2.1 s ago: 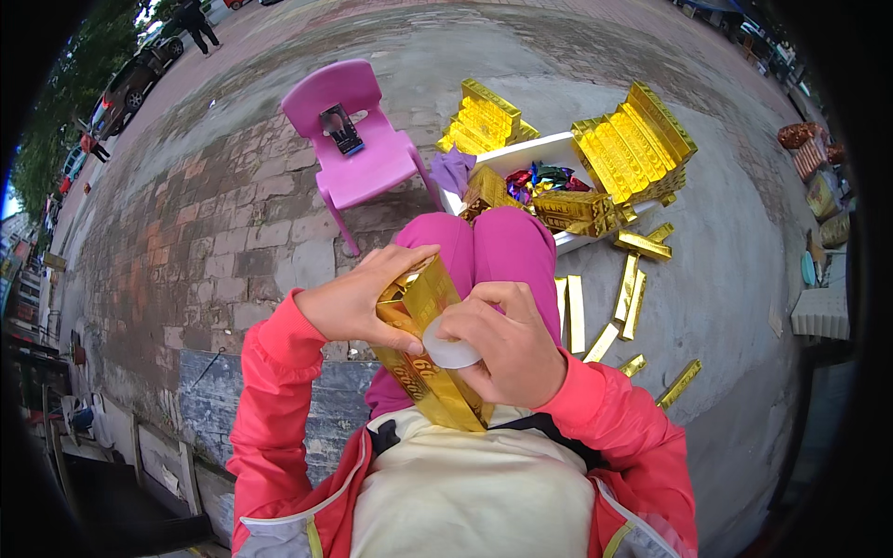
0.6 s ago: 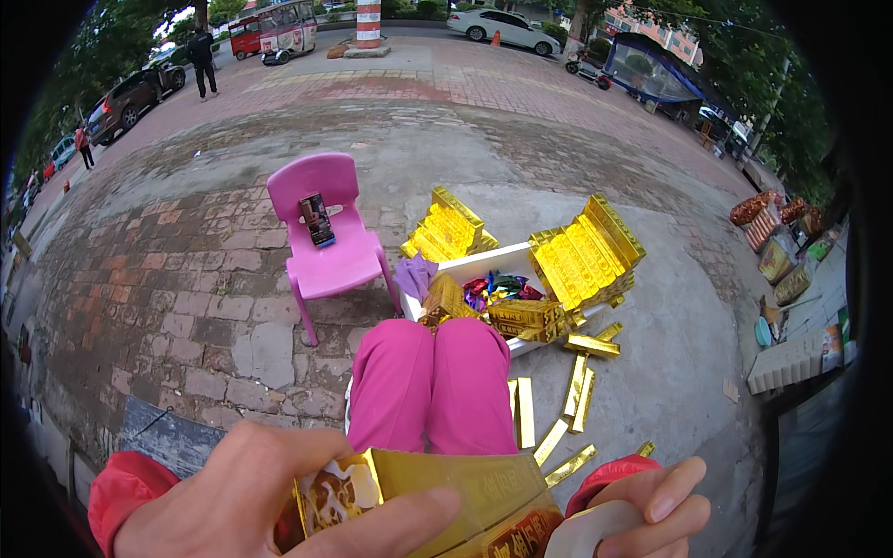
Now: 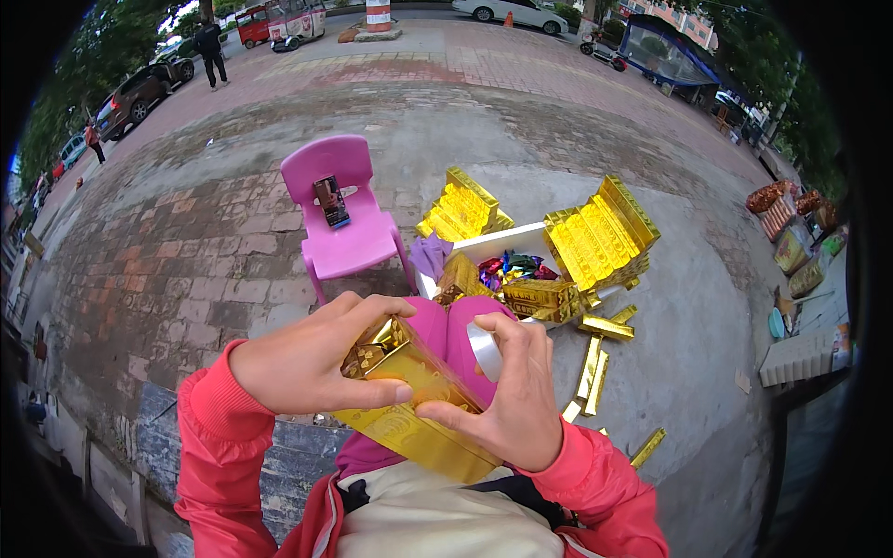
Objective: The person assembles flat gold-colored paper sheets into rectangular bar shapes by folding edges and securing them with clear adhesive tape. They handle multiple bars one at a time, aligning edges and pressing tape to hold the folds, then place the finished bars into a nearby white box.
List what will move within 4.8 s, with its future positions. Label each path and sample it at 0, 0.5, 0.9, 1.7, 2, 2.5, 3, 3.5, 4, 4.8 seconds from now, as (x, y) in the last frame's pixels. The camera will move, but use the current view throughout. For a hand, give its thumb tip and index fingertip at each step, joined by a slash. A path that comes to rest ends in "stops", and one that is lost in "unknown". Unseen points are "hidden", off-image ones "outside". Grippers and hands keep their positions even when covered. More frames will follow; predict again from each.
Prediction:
bundle of gold paper bars: (416, 405) (429, 427) (421, 404) (431, 421) (427, 424) (442, 394) stops
roll of clear tape: (486, 349) (488, 350) (481, 358) (467, 378) (463, 371) (501, 346) (488, 376) (459, 366) (454, 391) (453, 372)
left hand: (405, 400)/(407, 310) (409, 426)/(441, 335) (411, 378)/(436, 304) (386, 385)/(414, 332) (397, 382)/(406, 341) (418, 347)/(439, 316) (463, 388)/(477, 344) (442, 388)/(442, 357) (414, 395)/(438, 376) (427, 391)/(446, 367)
right hand: (424, 411)/(484, 322) (443, 383)/(483, 322) (448, 384)/(482, 334) (457, 386)/(466, 358) (466, 378)/(471, 355) (507, 364)/(519, 322) (505, 399)/(495, 343) (483, 379)/(473, 345) (472, 406)/(458, 376) (472, 380)/(459, 351)

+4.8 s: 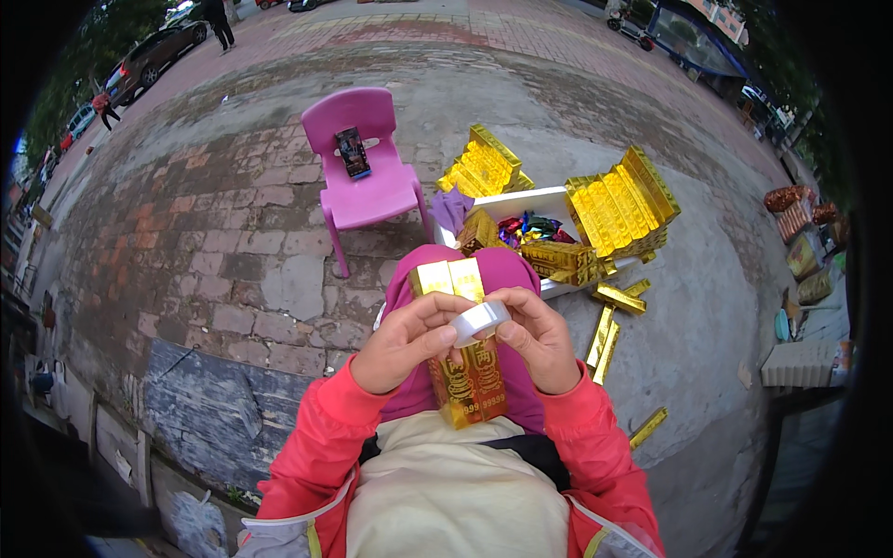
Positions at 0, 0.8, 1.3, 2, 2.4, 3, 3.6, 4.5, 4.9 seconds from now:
roll of clear tape: (479, 319) (476, 333) (474, 337) (474, 328) (472, 326) (470, 319) (466, 330) (494, 290) (493, 293)
left hand: (451, 337)/(471, 314) (457, 342)/(461, 328) (461, 346)/(462, 329) (463, 339)/(462, 321) (464, 336)/(460, 318) (459, 334)/(456, 311) (464, 340)/(455, 322) (456, 315)/(462, 292) (462, 313)/(458, 299)

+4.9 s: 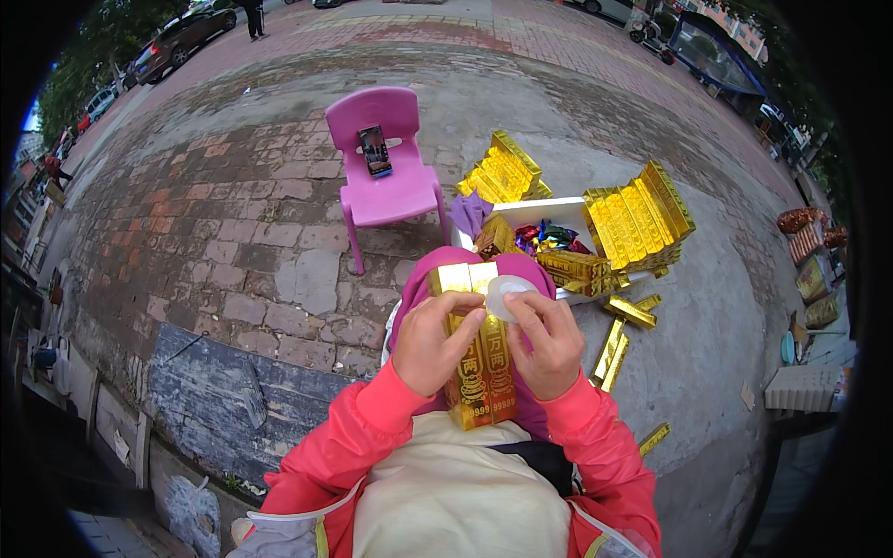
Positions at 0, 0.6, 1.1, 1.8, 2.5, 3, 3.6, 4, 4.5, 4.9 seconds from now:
bundle of gold paper bars: (476, 346) (476, 346) (476, 346) (476, 346) (473, 345) (496, 268) (513, 253) (520, 251) stops
roll of clear tape: (511, 297) (508, 303) (496, 304) (527, 333) (532, 380) (553, 312) (548, 316) (540, 307) (543, 307) (549, 306)
left hand: (479, 315)/(476, 302) (476, 312)/(469, 310) (470, 311)/(465, 312) (472, 326)/(466, 322) (463, 404)/(424, 363) (507, 318)/(482, 290) (513, 302)/(494, 277) (519, 304)/(496, 273) stops
right hand: (519, 324)/(509, 296) (515, 328)/(500, 306) (511, 325)/(504, 299) (503, 340)/(509, 316) (530, 367)/(527, 368) (555, 286)/(549, 286) (538, 295)/(536, 298) (527, 293)/(533, 296) (534, 300)/(539, 300) (538, 302)/(542, 303)

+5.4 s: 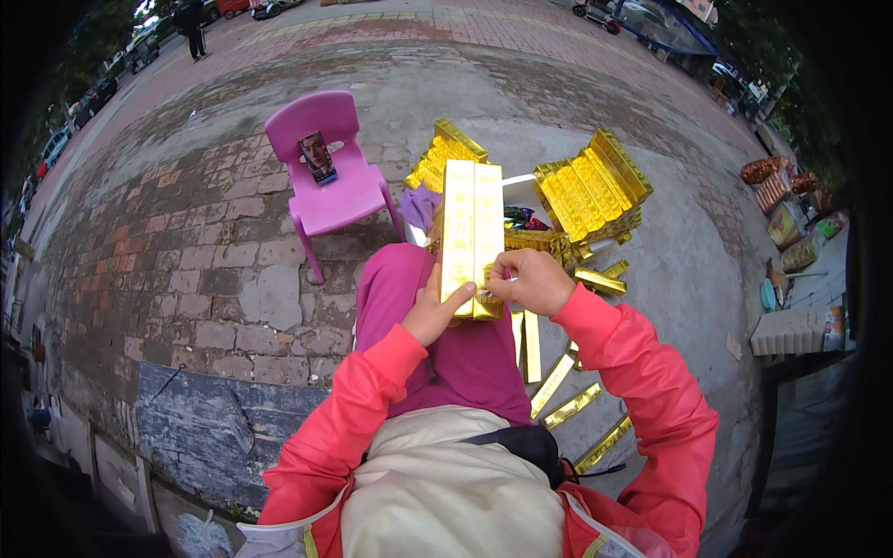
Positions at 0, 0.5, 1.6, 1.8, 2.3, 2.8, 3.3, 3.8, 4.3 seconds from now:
bundle of gold paper bars: (470, 239) (472, 240) (441, 331) (438, 339) (444, 351) (442, 347) (441, 347) (439, 347) (438, 337)
roll of clear tape: (505, 290) (513, 290) (381, 392) (388, 406) (400, 423) (397, 420) (396, 419) (395, 417) (390, 408)
left hand: (469, 284)/(443, 263) (471, 285)/(444, 260) (350, 282)/(369, 277) (315, 308)/(350, 283) (326, 348)/(360, 328) (360, 349)/(364, 330) (343, 345)/(366, 331) (340, 339)/(369, 328) (342, 335)/(347, 308)
right hand: (491, 288)/(496, 287) (491, 290)/(505, 280) (531, 268)/(516, 287) (542, 238)/(506, 257) (560, 266)/(507, 290) (538, 263)/(494, 296) (532, 265)/(491, 298) (529, 262)/(490, 295) (527, 245)/(492, 276)

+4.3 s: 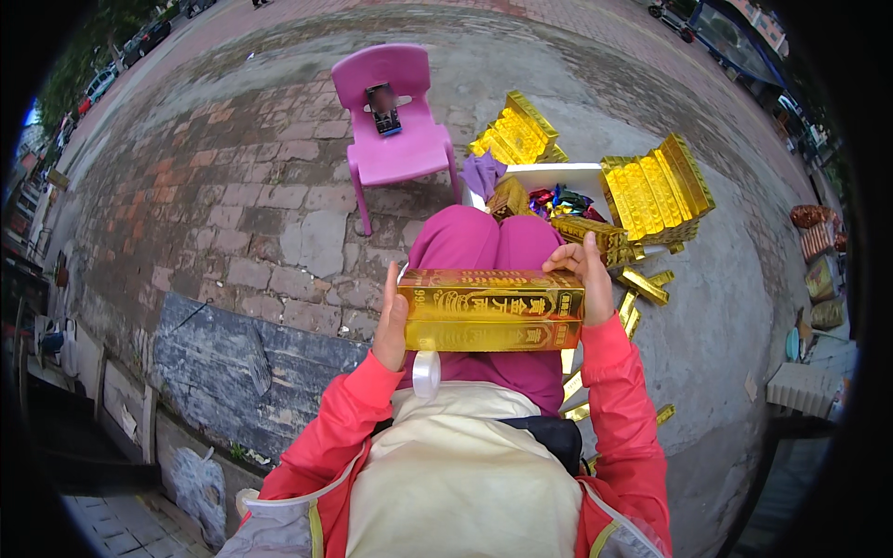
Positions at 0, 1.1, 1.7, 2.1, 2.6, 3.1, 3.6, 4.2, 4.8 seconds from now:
bundle of gold paper bars: (490, 310) (468, 231) (465, 229) (443, 226) (431, 224) (408, 220) (408, 222) (407, 220) (457, 204)
roll of clear tape: (426, 374) (489, 304) (498, 310) (489, 300) (473, 287) (461, 286) (454, 271) (455, 273) (486, 274)
left hand: (392, 291)/(397, 264) (440, 281)/(425, 232) (477, 324)/(477, 245) (448, 314)/(440, 233) (440, 311)/(423, 231) (393, 278)/(372, 221) (379, 278)/(379, 235) (372, 269)/(393, 242) (449, 248)/(409, 207)
right hand: (594, 233)/(553, 257) (482, 315)/(482, 291) (496, 314)/(498, 292) (491, 307)/(495, 290) (483, 299)/(483, 283) (466, 299)/(440, 277) (465, 283)/(430, 270) (470, 288)/(437, 264) (493, 289)/(462, 263)

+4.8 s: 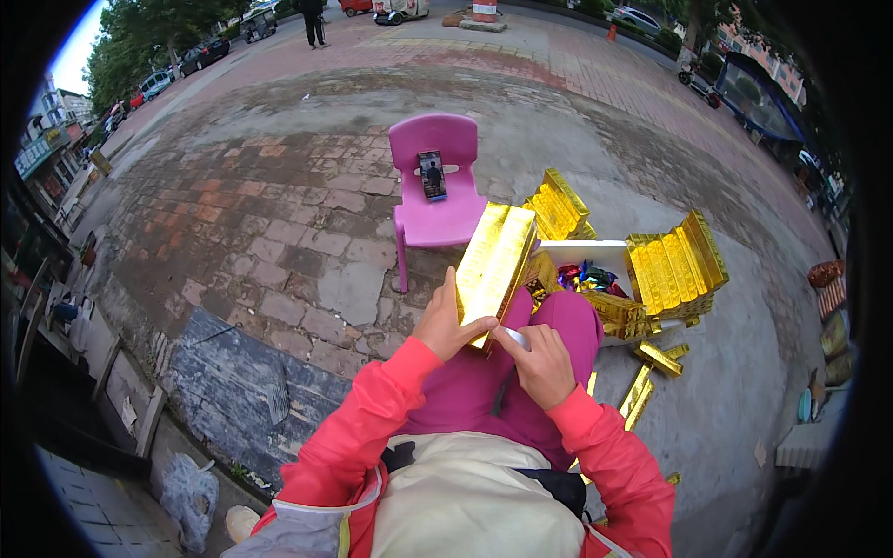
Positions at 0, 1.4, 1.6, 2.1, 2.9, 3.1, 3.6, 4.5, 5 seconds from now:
bundle of gold paper bars: (494, 273) (497, 283) (499, 285) (499, 286) (472, 276) (488, 265) (486, 262) (492, 278) (479, 282)
roll of clear tape: (515, 339) hidden (533, 348) (533, 353) (476, 317) (474, 294) (463, 306) (559, 326) (539, 304)
left hand: (483, 312)/(450, 272) (489, 346)/(483, 291) (485, 347)/(479, 295) (488, 349)/(482, 294) (455, 329)/(438, 280) (457, 319)/(459, 291) (467, 336)/(463, 290) (477, 338)/(471, 283) (467, 340)/(451, 281)
right hand: (519, 353)/(495, 327) (506, 349)/(488, 330) (537, 360)/(519, 344) (536, 364)/(520, 349) (467, 328)/(470, 300) (465, 299)/(462, 278) (461, 315)/(452, 304) (548, 340)/(539, 326) (530, 324)/(531, 319)

